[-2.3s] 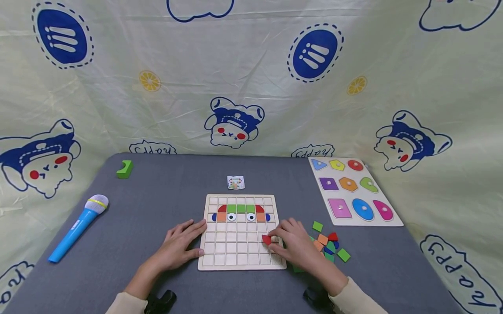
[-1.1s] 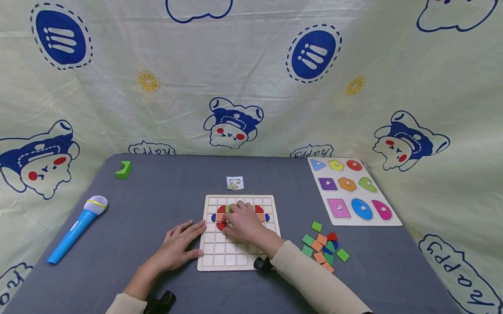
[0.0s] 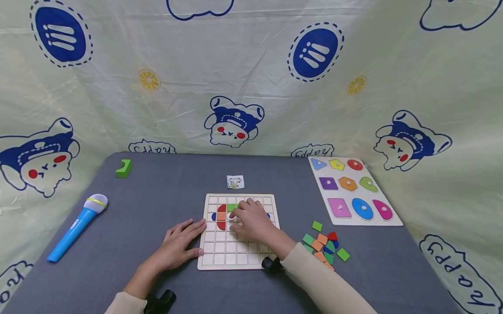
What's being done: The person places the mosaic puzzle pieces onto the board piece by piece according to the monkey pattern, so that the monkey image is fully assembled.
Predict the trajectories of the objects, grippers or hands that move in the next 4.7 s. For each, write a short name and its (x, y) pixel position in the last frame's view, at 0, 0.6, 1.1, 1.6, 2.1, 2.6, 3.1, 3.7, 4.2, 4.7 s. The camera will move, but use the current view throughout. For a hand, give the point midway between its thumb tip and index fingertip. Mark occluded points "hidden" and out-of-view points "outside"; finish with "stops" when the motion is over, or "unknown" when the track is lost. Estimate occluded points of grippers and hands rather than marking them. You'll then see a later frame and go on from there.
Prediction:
right hand: (240, 221) (282, 222) (307, 240) (310, 251) (305, 265) (307, 265) (308, 261) (325, 228) (325, 226) (317, 224)

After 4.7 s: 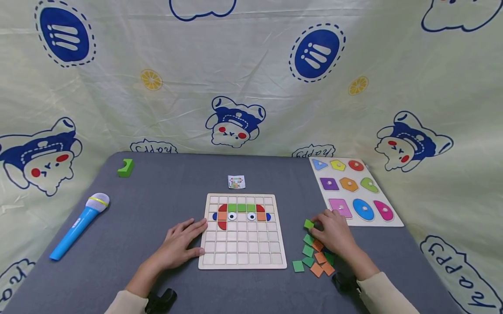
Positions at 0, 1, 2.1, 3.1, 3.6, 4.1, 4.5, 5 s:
light green square tile: (309, 225) (238, 224) (232, 225) stops
right hand: (318, 224) (250, 222) (243, 223) (291, 225) (310, 246) (317, 239) stops

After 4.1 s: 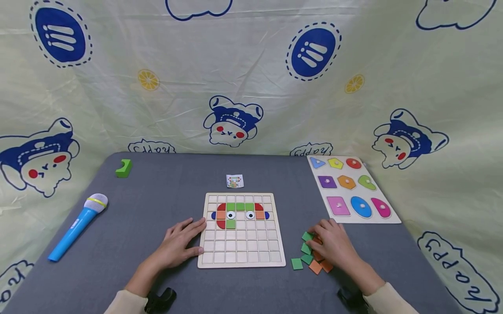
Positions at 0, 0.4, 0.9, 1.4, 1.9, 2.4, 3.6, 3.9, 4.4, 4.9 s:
green square tile: (307, 236) (308, 237) (306, 238) (298, 236) (266, 231) (252, 223) stops
right hand: (315, 237) (316, 236) (316, 238) (307, 236) (277, 230) (264, 222) (262, 223) (262, 222) (269, 221) (304, 224)

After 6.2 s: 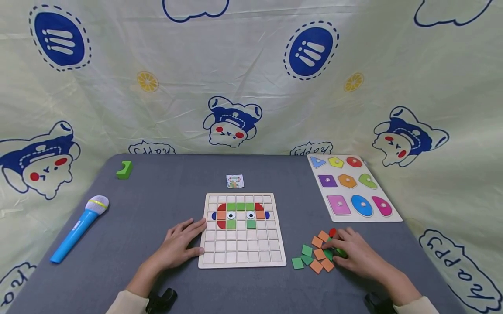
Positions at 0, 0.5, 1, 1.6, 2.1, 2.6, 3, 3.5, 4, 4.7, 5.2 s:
green quarter-circle tile: (329, 255) (326, 255) (324, 252) (267, 235) (228, 232) (221, 234) stops
right hand: (334, 252) (333, 254) (331, 250) (277, 234) (241, 229) (235, 231) (233, 232) (233, 233) (242, 230) (300, 240) (326, 261)

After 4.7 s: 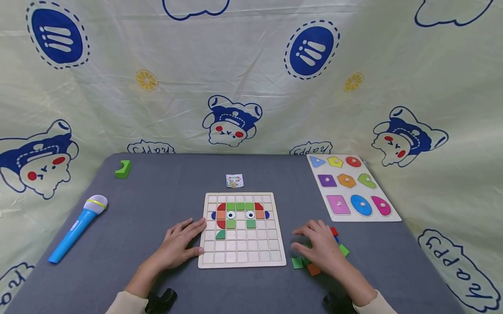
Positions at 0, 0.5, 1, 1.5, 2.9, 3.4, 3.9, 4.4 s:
orange square tile: (326, 267) (326, 267) (326, 267) (323, 264) (232, 233) stops
right hand: (300, 240) (326, 260) (333, 267) (329, 264) (244, 232) (242, 232) (242, 232) (267, 231)

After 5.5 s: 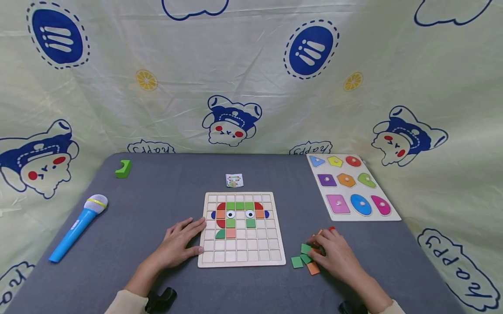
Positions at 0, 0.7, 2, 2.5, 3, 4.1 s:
orange square tile: hidden (316, 253) (248, 237) (241, 233) stops
right hand: (316, 247) (323, 254) (258, 236) (252, 231) (251, 232) (321, 242)

